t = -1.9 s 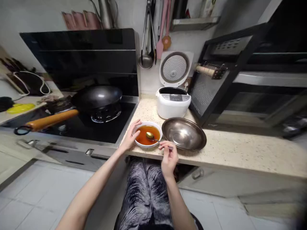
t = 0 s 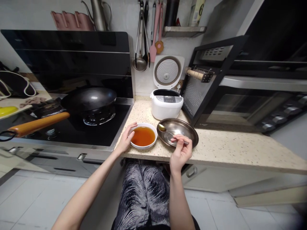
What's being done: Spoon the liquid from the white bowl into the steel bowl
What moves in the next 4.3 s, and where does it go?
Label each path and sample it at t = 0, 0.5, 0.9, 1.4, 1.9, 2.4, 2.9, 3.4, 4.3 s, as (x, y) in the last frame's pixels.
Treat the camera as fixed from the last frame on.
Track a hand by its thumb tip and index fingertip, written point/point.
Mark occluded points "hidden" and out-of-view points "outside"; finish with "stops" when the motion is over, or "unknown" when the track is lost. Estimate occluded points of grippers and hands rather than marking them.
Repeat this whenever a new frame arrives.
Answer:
small metal spoon: (167, 132) (178, 137) (181, 138) (184, 140) (182, 142) (180, 141) (173, 137) (147, 140) (149, 140)
left hand: (135, 131)/(138, 126) (148, 146)/(157, 140) (169, 148)/(179, 144) (168, 151)/(179, 146) (166, 155)/(176, 149) (131, 130)/(136, 125) (133, 131)/(138, 125) stops
right hand: (182, 139)/(177, 140) (188, 144)/(182, 144) (189, 145)/(184, 145) (191, 147)/(185, 147) (190, 149)/(184, 148) (183, 152)/(176, 148) (181, 148)/(179, 148) (153, 147)/(149, 148) (159, 147)/(154, 148)

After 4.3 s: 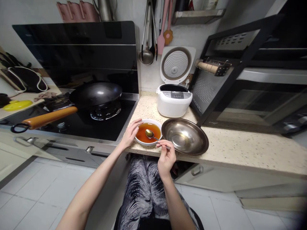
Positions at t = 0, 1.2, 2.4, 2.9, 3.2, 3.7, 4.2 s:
small metal spoon: (154, 137) (171, 136) (175, 137) (175, 137) (175, 137) (160, 137) (155, 139)
right hand: (164, 145)/(160, 145) (182, 148)/(179, 148) (177, 148)/(173, 144) (176, 148)/(170, 145) (176, 148)/(172, 145) (167, 152)/(162, 150) (159, 148)/(154, 149)

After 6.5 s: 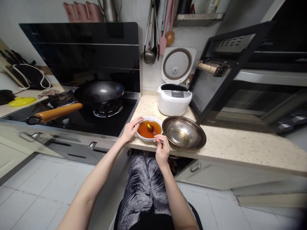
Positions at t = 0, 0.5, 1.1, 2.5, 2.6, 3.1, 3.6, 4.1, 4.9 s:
small metal spoon: (153, 132) (154, 134) (158, 132) (179, 133) (179, 133) (177, 133) (178, 134) (174, 132) (156, 135)
right hand: (159, 140)/(155, 141) (160, 141)/(156, 142) (166, 140)/(162, 142) (183, 142)/(179, 141) (182, 142)/(178, 141) (181, 144)/(175, 141) (180, 144)/(176, 142) (181, 146)/(176, 144) (160, 142)/(156, 143)

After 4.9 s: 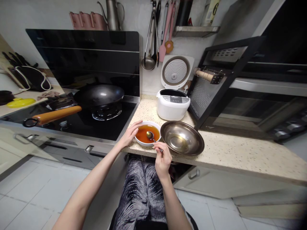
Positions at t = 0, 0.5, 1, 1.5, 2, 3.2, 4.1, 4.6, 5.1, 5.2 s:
small metal spoon: (153, 139) (156, 139) (162, 137) (178, 138) (175, 139) (176, 139) (164, 139) (156, 140) stops
right hand: (158, 147)/(154, 148) (163, 147)/(159, 148) (171, 147)/(166, 148) (185, 148)/(181, 148) (180, 148)/(176, 146) (178, 148)/(173, 145) (173, 151)/(169, 150) (161, 148)/(156, 148) (164, 147)/(160, 148) (165, 147)/(160, 148)

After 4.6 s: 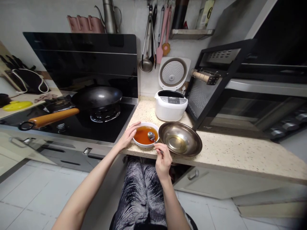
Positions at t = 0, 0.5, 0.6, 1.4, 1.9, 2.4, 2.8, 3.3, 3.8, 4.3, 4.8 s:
small metal spoon: (154, 141) (154, 141) (154, 141) (164, 139) (172, 139) (171, 138) (171, 139) (158, 140) (155, 141) (156, 140) (159, 138)
right hand: (159, 149)/(154, 149) (162, 148)/(158, 150) (163, 149)/(158, 150) (175, 150)/(170, 150) (178, 149)/(174, 148) (174, 149)/(169, 146) (175, 149)/(171, 146) (166, 150)/(161, 150) (160, 149)/(156, 149) (164, 149)/(159, 149) (168, 149)/(164, 149)

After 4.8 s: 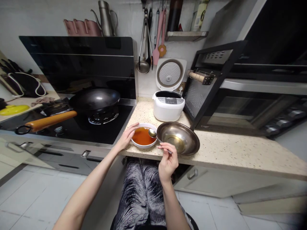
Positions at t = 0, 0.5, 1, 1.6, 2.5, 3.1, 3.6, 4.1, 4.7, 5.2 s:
small metal spoon: (157, 139) (174, 137) (175, 142) (178, 144) (180, 146) (151, 142) (148, 140) (150, 138) (155, 136) (171, 137)
right hand: (166, 149)/(162, 149) (177, 147)/(173, 145) (178, 151)/(172, 147) (180, 153)/(174, 148) (187, 155)/(182, 154) (159, 148)/(155, 149) (156, 147)/(152, 148) (160, 145)/(156, 146) (166, 144)/(162, 144) (179, 147)/(176, 146)

